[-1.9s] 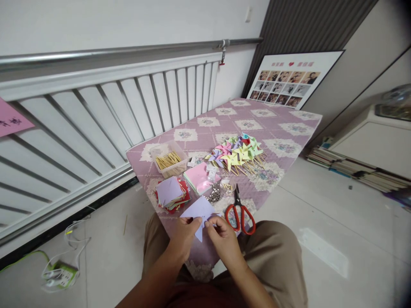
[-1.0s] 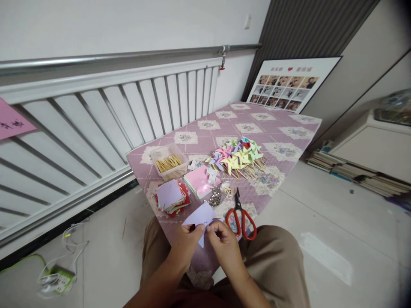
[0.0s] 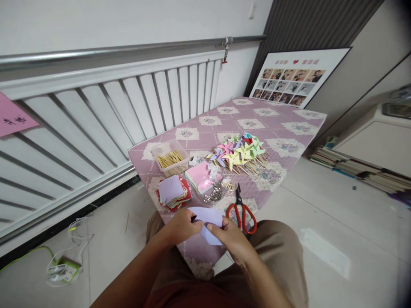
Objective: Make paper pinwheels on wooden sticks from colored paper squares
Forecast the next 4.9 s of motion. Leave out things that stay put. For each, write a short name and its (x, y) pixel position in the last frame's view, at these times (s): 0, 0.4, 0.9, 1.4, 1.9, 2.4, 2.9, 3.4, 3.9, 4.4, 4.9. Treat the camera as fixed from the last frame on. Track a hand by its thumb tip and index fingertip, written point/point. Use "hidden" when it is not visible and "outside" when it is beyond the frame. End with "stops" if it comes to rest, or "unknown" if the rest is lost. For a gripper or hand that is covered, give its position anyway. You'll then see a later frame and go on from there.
lavender paper pinwheel: (209, 221) (210, 221) (214, 211) (211, 211) (205, 212) (206, 210) (207, 210) (206, 210) (198, 208) (198, 209) (201, 210)
left hand: (201, 223)/(201, 229) (202, 224)/(201, 228) (207, 230)/(205, 228) (211, 214)/(208, 209) (205, 212)/(203, 207) (207, 215)/(204, 209) (208, 215)/(207, 209) (208, 214)/(206, 209) (196, 206)/(194, 202) (196, 207)/(196, 206) (199, 210)/(198, 206)
right hand: (206, 224)/(202, 217) (205, 224)/(202, 219) (213, 213)/(211, 211) (208, 214)/(207, 209) (219, 216)/(222, 213) (211, 219)/(210, 221) (211, 220)/(211, 225) (212, 218)/(212, 220) (214, 222)/(212, 220) (209, 229)/(204, 221) (208, 229)/(203, 226)

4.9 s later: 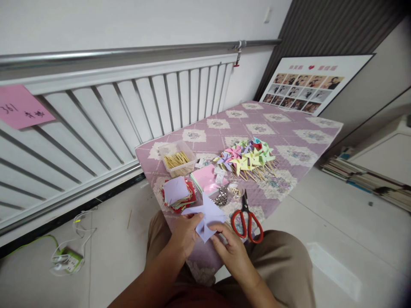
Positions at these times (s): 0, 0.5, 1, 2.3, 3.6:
lavender paper pinwheel: (207, 215) (208, 214) (210, 216) (213, 230) (215, 217)
left hand: (206, 214)/(205, 209) (209, 216)/(207, 212) (211, 219)/(210, 216) (205, 227)/(205, 230) (209, 224)/(209, 220)
right hand: (214, 235)/(208, 231) (214, 224)/(215, 233) (216, 223)/(218, 233) (208, 227)/(206, 226) (214, 219)/(213, 216)

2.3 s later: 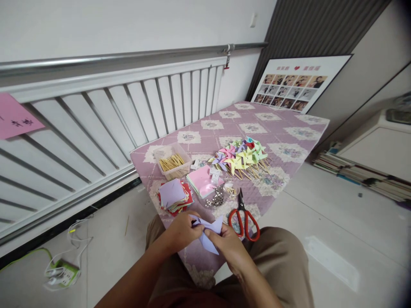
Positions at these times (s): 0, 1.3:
lavender paper pinwheel: (209, 231) (210, 218)
left hand: (201, 228)/(201, 231) (205, 225)/(205, 221)
right hand: (203, 228)/(202, 227) (210, 219)/(209, 217)

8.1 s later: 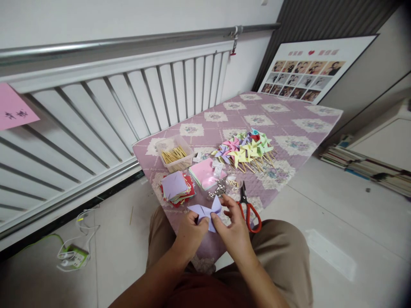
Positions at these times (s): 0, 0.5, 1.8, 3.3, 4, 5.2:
left hand: (206, 218)/(206, 222) (205, 218)/(206, 222) (206, 221)/(208, 224) (205, 222)/(207, 227) (205, 222)/(209, 226) (207, 223)/(214, 227)
right hand: (215, 212)/(223, 195) (215, 219)/(211, 219) (218, 218)/(215, 218) (218, 219)/(213, 222) (220, 223)/(216, 224) (221, 222)/(217, 228)

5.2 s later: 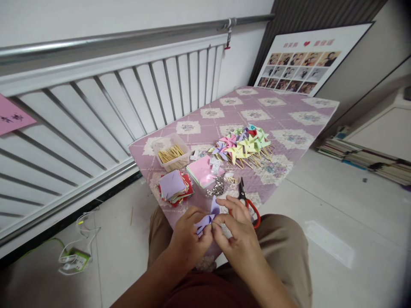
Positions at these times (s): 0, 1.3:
lavender paper pinwheel: (207, 219) (199, 214)
left hand: (204, 222)/(212, 226) (196, 214)/(196, 218)
right hand: (218, 221)/(214, 226) (242, 211)/(244, 204)

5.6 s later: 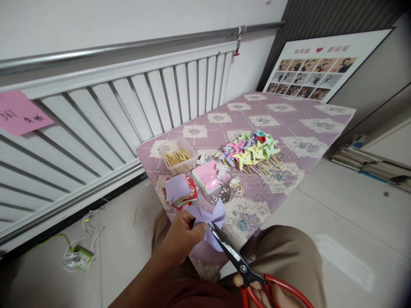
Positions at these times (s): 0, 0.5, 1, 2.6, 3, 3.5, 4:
lavender paper pinwheel: (209, 222) (204, 219) (203, 222) (201, 215) (201, 215) (201, 217) (201, 219)
red-handled scissors: hidden hidden (268, 214) (251, 199) stops
left hand: (206, 226)/(209, 226) (201, 219)/(203, 219) (205, 219)/(202, 220) (200, 216)/(202, 215) (199, 216)/(200, 215) stops

